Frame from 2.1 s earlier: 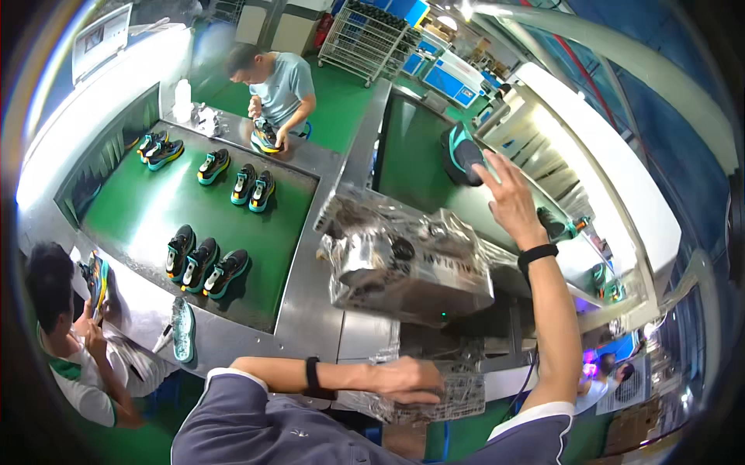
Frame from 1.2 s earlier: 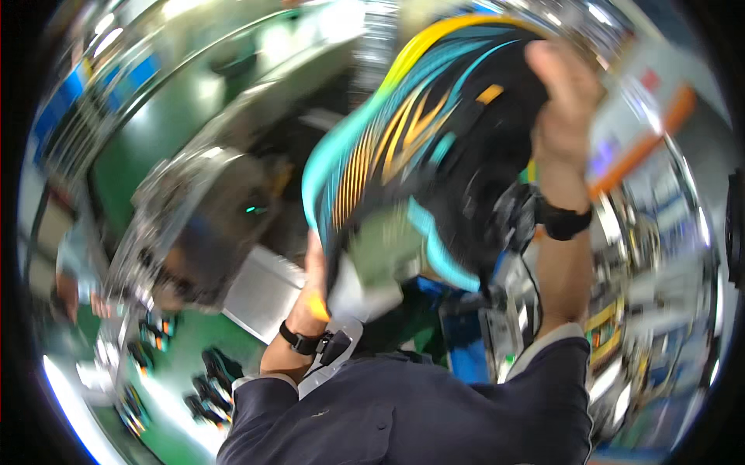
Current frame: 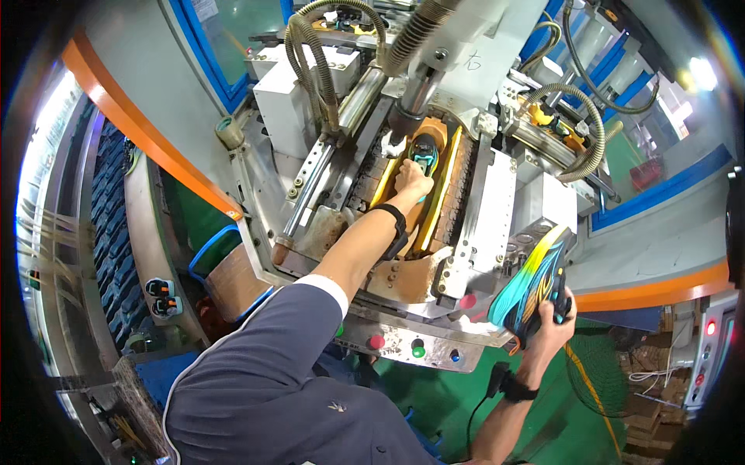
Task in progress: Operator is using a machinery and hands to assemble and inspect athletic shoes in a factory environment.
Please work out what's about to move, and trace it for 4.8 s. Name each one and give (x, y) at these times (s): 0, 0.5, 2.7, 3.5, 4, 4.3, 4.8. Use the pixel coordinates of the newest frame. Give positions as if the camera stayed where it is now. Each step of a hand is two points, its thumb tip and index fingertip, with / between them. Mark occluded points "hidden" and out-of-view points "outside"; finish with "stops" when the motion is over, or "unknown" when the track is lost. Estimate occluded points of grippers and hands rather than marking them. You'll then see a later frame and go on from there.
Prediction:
black, teal and yellow athletic shoe: (533, 288) (430, 173) (406, 175) hidden hidden hidden hidden
black, teal and yellow athletic shoe: (423, 158) (315, 253) (247, 408) outside outside outside outside
left hand: (428, 179)/(408, 167) (303, 283)/(308, 264) (257, 420)/(255, 410) outside outside outside (195, 462)/(199, 452)
right hand: (549, 298)/(564, 283) (437, 155)/(452, 150) (407, 59)/(402, 44) unknown

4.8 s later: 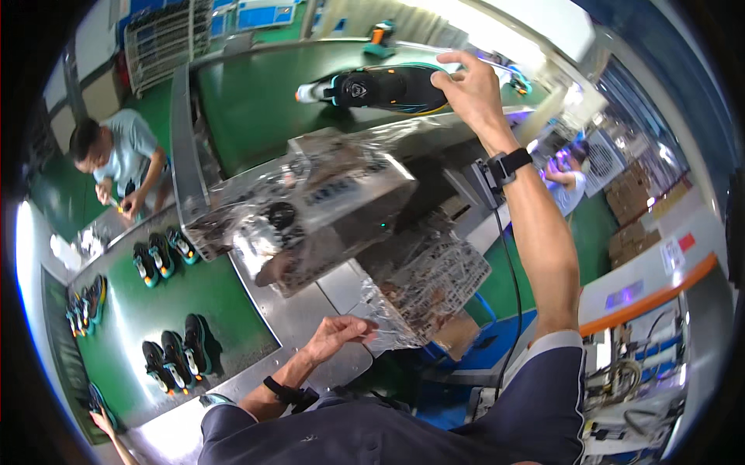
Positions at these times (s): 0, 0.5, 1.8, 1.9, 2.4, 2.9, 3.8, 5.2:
black, teal and yellow athletic shoe: hidden hidden (571, 443) (574, 442) (556, 382) (536, 395) (528, 421) (205, 323)
black, teal and yellow athletic shoe: (382, 90) (546, 339) outside outside (547, 441) (554, 442) stops
left hand: (362, 325)/(371, 328) (531, 318)/(557, 344) (556, 442)/(552, 439) (552, 442)/(547, 442) (530, 383)/(523, 374) (514, 386)/(507, 385) (498, 416)/(492, 409) (232, 339)/(212, 340)
right hand: (439, 76)/(442, 62) (617, 287)/(618, 268) outside outside (556, 437)/(561, 443) (478, 421)/(482, 420) (469, 417)/(473, 416) (443, 66)/(447, 66)

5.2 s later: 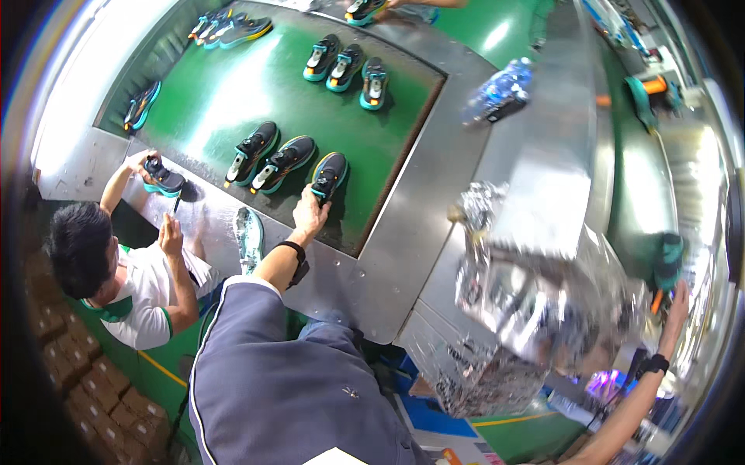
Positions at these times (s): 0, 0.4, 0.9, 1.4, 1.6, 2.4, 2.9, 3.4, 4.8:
black, teal and yellow athletic shoe: outside outside outside outside outside outside outside outside (390, 447)
black, teal and yellow athletic shoe: (668, 262) (668, 265) (666, 390) outside outside outside outside outside outside
left hand: (328, 205)/(311, 186) (323, 208)/(310, 187) (408, 338)/(421, 319) outside outside outside outside outside/(420, 461) (381, 445)/(386, 437)
right hand: (682, 284)/(681, 281) (687, 260)/(681, 250) unknown

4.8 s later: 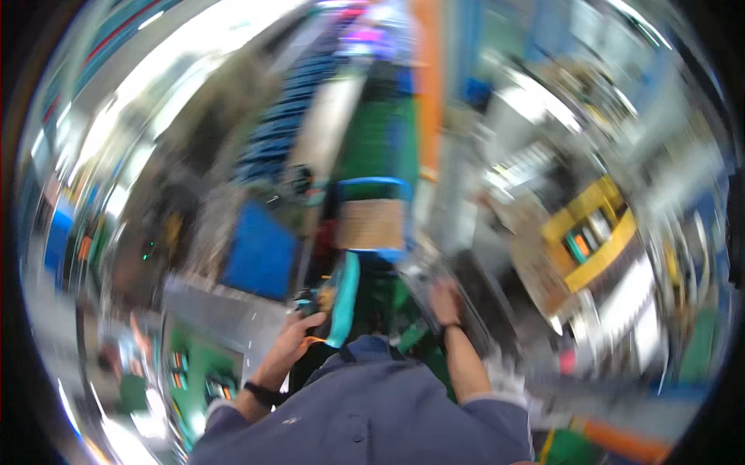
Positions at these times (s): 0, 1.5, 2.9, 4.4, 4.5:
black, teal and yellow athletic shoe: (335, 300) (217, 358) hidden hidden hidden
black, teal and yellow athletic shoe: (585, 238) (585, 238) (585, 238) (469, 227) (451, 219)
black, teal and yellow athletic shoe: hidden hidden (176, 190) (585, 269) (581, 270)
left hand: (322, 315)/(327, 308) (231, 359)/(223, 369) (229, 240)/(239, 196) (444, 245)/(452, 237) (425, 238)/(433, 230)
right hand: (433, 289)/(437, 289) (102, 182)/(101, 174) (217, 231)/(239, 179) (594, 257)/(605, 262) (592, 258)/(603, 262)

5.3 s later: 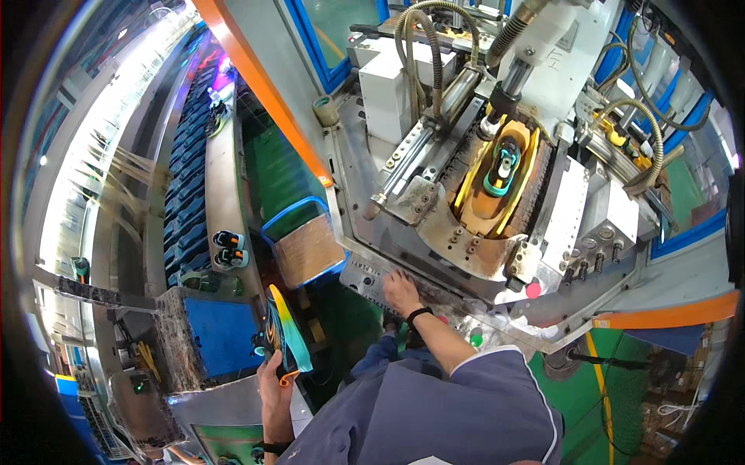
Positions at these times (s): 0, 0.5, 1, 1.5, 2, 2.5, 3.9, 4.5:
black, teal and yellow athletic shoe: (283, 335) (292, 347) (278, 367) (261, 412) (223, 425) (229, 428) hidden hidden
black, teal and yellow athletic shoe: hidden hidden hidden (83, 322) (83, 322) (79, 309) (213, 296) (542, 320)
left hand: (277, 354)/(280, 347) (284, 358)/(287, 351) (283, 376)/(286, 369) (273, 404)/(277, 404) (233, 417)/(238, 416) (246, 418)/(249, 427) (211, 309)/(219, 288) (495, 193)/(472, 185)
right hand: (386, 287)/(389, 283) (381, 290)/(384, 283) (373, 286)/(377, 278) (246, 239)/(244, 235) (83, 295)/(71, 307) (78, 292)/(69, 295) (242, 354)/(248, 296) (544, 346)/(565, 331)

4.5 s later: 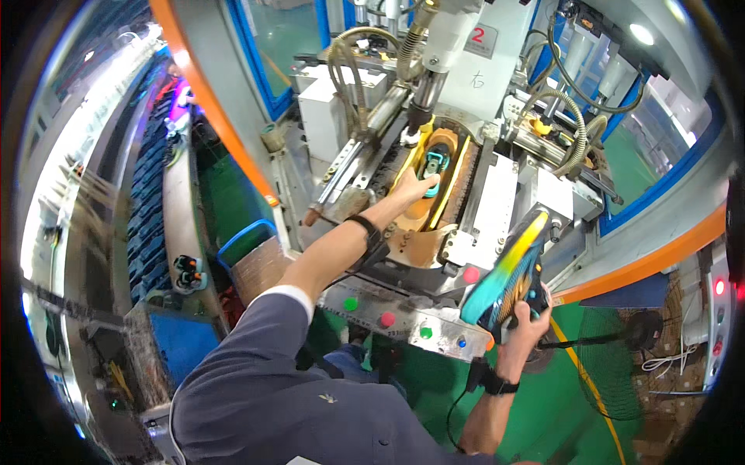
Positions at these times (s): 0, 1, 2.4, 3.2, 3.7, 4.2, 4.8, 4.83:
black, teal and yellow athletic shoe: (433, 169) (256, 252) (256, 321) (249, 453) outside outside outside outside
black, teal and yellow athletic shoe: (510, 279) (433, 176) (429, 170) hidden hidden hidden hidden hidden
black, teal and yellow athletic shoe: hidden hidden hidden hidden hidden (62, 369) (55, 354) (58, 353)
left hand: (437, 179)/(415, 177) (250, 271)/(253, 260) (260, 337)/(261, 329) (254, 448)/(254, 448) (251, 456)/outside (246, 461)/outside (186, 425)/(189, 413) (170, 417)/(176, 401)
right hand: (520, 302)/(537, 284) (441, 160)/(451, 156) (339, 291)/(341, 286) (137, 262)/(131, 257) unknown

